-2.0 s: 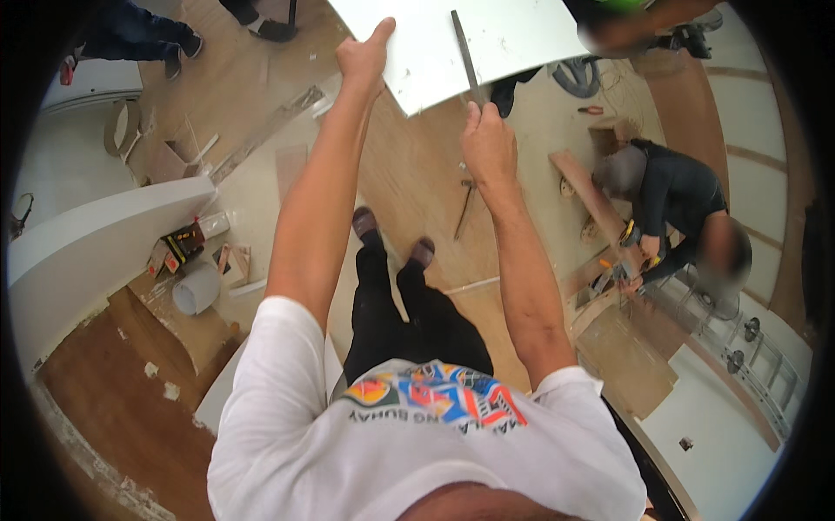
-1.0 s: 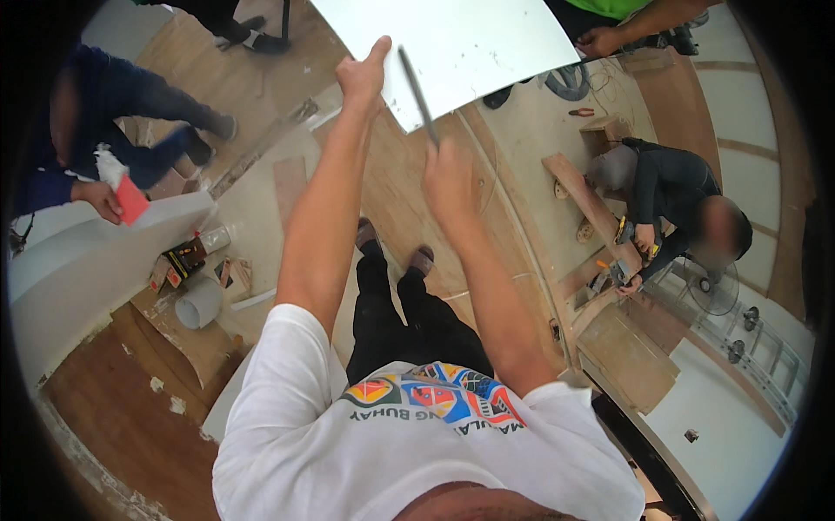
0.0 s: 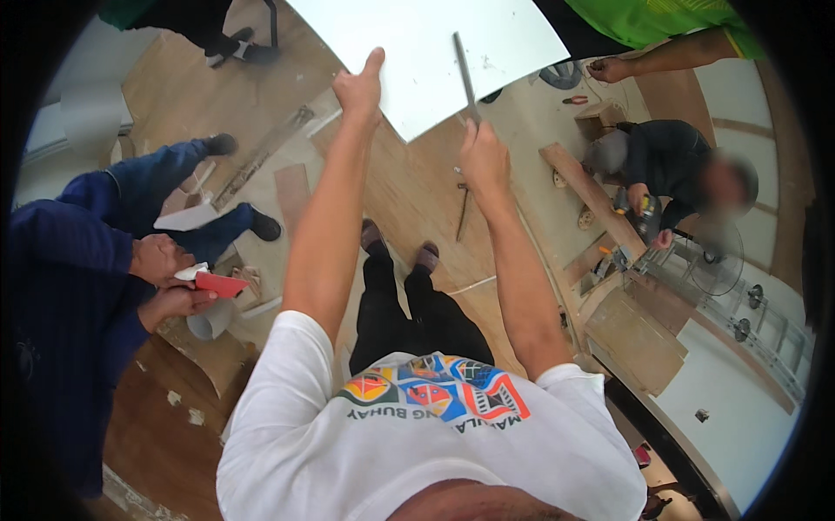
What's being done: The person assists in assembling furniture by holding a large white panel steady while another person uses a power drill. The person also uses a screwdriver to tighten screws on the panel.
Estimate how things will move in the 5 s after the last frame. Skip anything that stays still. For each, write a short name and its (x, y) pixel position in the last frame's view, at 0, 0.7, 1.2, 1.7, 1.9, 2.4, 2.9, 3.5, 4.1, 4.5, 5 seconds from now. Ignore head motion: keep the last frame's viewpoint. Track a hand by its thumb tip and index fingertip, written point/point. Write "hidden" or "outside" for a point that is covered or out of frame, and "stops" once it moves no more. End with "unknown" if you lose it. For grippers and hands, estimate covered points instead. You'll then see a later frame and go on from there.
metal file with red and black handle: (471, 99) (446, 121) (419, 175) (439, 119) (416, 179) (433, 115) (418, 156) (422, 162) (439, 168) (416, 128) (427, 168)
left hand: (380, 52)/(369, 67) (381, 57)/(371, 66) (375, 52)/(366, 61) (377, 58)/(364, 65) (373, 58)/(359, 67) (377, 57)/(365, 71) (382, 60)/(371, 73) (381, 60)/(370, 72) (362, 39)/(346, 51) (361, 36)/(347, 50) (364, 35)/(351, 44)
right hand: (457, 151)/(467, 156) (446, 158)/(457, 162) (430, 203)/(440, 207) (445, 165)/(455, 167) (430, 195)/(441, 197) (437, 149)/(448, 160) (427, 190)/(439, 196) (429, 198)/(438, 202) (439, 203)/(446, 206) (422, 158)/(433, 165) (434, 194)/(444, 200)

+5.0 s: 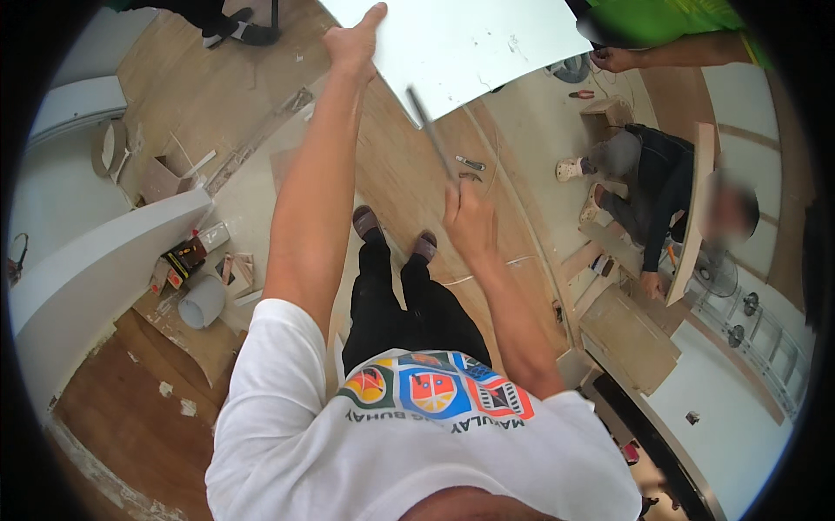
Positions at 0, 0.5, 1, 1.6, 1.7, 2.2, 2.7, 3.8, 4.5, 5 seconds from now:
metal file with red and black handle: (440, 150) (439, 120) (425, 150) (428, 140) (443, 107) (410, 194) (538, 179) (500, 93) (515, 78) (573, 132)
left hand: (380, 4)/(363, 14) (392, 7)/(377, 15) (388, 13)/(367, 21) (388, 11)/(373, 22) (389, 11)/(374, 21) (389, 14)/(346, 23) (466, 199)/(457, 168) (402, 59)/(377, 70) (386, 57)/(366, 67) (444, 102)/(438, 53)
right hand: (446, 178)/(455, 185) (448, 154)/(461, 164) (436, 174)/(446, 187) (435, 176)/(443, 190) (439, 152)/(451, 162) (429, 213)/(440, 224) (528, 198)/(509, 210) (508, 124)/(506, 131) (513, 109)/(509, 122) (573, 147)/(557, 160)

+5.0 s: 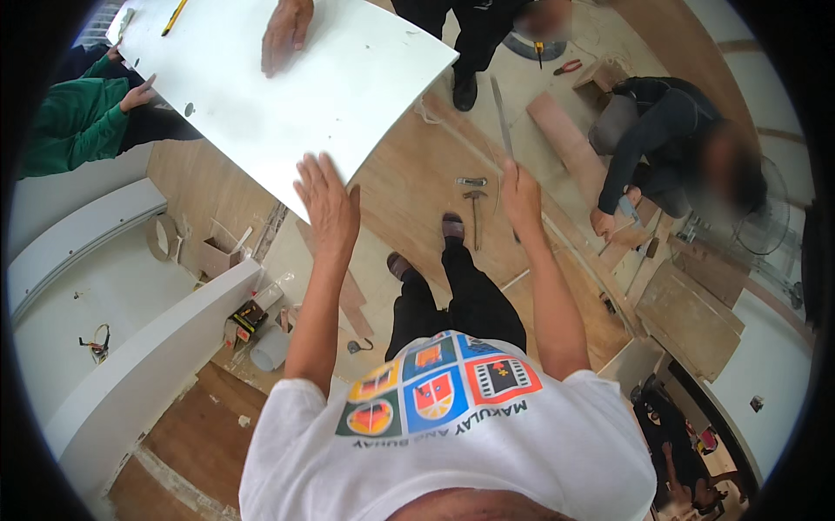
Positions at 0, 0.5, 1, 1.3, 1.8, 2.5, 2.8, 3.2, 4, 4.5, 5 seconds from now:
metal file with red and black handle: (508, 141) (503, 169) (445, 60) (423, 102) (463, 58) (458, 61) (461, 59) (457, 64) (535, 166) (474, 165) (450, 163)
left hand: (356, 179)/(326, 147) (448, 139)/(449, 106) (357, 154)/(363, 105) (355, 155)/(358, 106) (352, 154)/(361, 102) (355, 155)/(362, 106) (353, 156)/(361, 107) (358, 157)/(353, 113) (333, 245)/(313, 237) (379, 211)/(350, 200) (351, 249)/(352, 244)
right hand: (507, 160)/(504, 176) (502, 192)/(495, 204) (448, 103)/(456, 112) (447, 130)/(455, 137) (474, 87)/(479, 104) (467, 85)/(475, 105) (468, 93)/(475, 112) (461, 108)/(469, 122) (523, 177)/(525, 185) (465, 195)/(470, 206) (449, 187)/(454, 182)

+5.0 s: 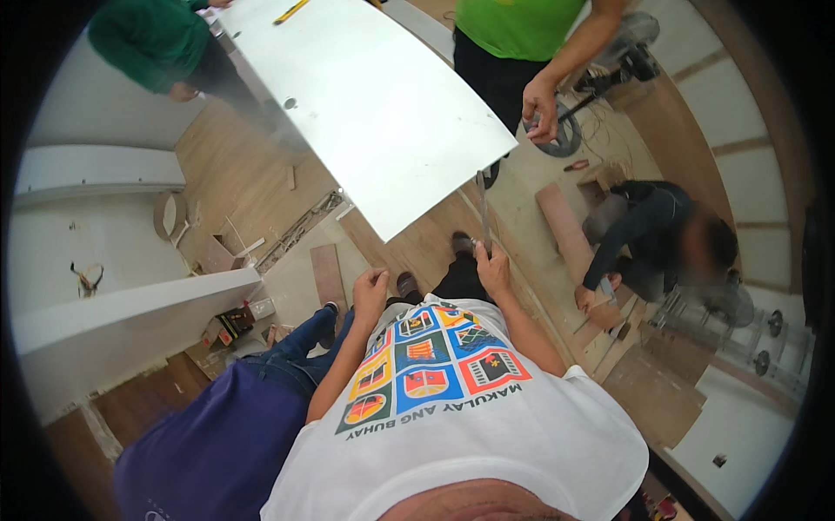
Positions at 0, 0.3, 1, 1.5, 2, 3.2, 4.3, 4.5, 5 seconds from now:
metal file with red and black handle: (485, 225) (537, 206) (515, 184) (496, 191) (488, 165) (487, 173) (488, 153) (492, 181) (501, 172)
left hand: (388, 273)/(387, 270) (443, 235)/(437, 223) (497, 157)/(500, 152) (479, 116)/(458, 125) (481, 111)/(465, 122) (480, 110)/(465, 121) (472, 108)/(464, 116) stops
right hand: (482, 243)/(484, 241) (518, 212)/(511, 217) (517, 200)/(500, 211) (501, 204)/(493, 214) (486, 181)/(481, 189) (482, 185)/(479, 189) (487, 177)/(486, 185) (493, 194)/(491, 202) (498, 193)/(496, 204)

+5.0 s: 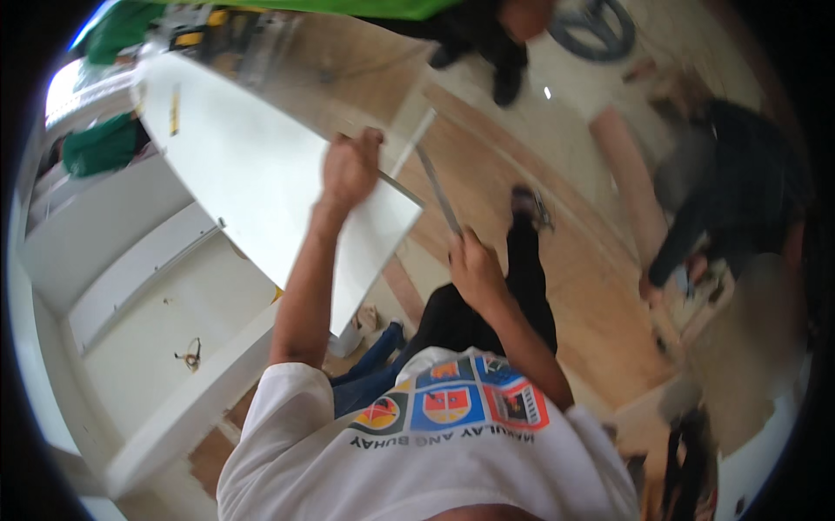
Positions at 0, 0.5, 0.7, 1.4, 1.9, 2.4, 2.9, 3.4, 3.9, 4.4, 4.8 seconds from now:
metal file with red and black handle: (446, 210) (476, 130) (381, 150) (248, 174) stops
yellow utility knife: (175, 111) (175, 111) (175, 111) (175, 111) (197, 111) (310, 208) (456, 249) (443, 232) (439, 226) (454, 225) (454, 232)
left hand: (378, 133)/(380, 141) (447, 194)/(440, 158) (452, 210)/(451, 176) (406, 259)/(399, 224) (393, 267)/(375, 234) (384, 258)/(371, 224) (411, 240)/(424, 180) (406, 239)/(439, 187) (404, 239)/(440, 193) (406, 239)/(439, 170) (410, 237)/(435, 162)
right hand: (449, 241)/(456, 248) (492, 159)/(504, 165) (421, 163)/(438, 155) (204, 106)/(201, 90) (214, 106)/(211, 90) (330, 177)/(330, 177) (461, 210)/(460, 209) (445, 213)/(446, 210) (438, 215)/(440, 208) (442, 210)/(445, 206) (413, 241)/(410, 239)

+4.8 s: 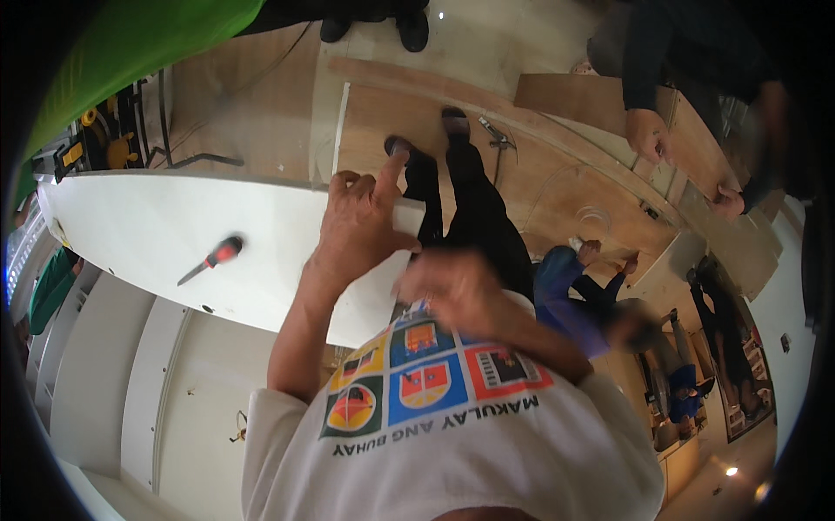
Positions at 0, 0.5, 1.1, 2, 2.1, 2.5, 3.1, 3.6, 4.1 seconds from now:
yellow utility knife: (457, 224) (460, 231) (464, 239) (442, 221) (439, 219) (438, 220) (437, 222) (441, 227) (444, 210)
left hand: (411, 246)/(404, 160) (411, 244)/(407, 162) (416, 233)/(419, 217) (412, 249)/(417, 199) (412, 247)/(417, 198) (413, 249)/(417, 201) (410, 246)/(416, 206) (393, 253)/(374, 223) (404, 322)/(379, 320)
right hand: (422, 254)/(419, 253) (431, 239)/(426, 234) (453, 209)/(447, 200) (420, 205)/(428, 220) (420, 202)/(428, 216) (419, 205)/(423, 218) (419, 214)/(420, 218) (414, 216)/(418, 202) (419, 189)/(435, 186)

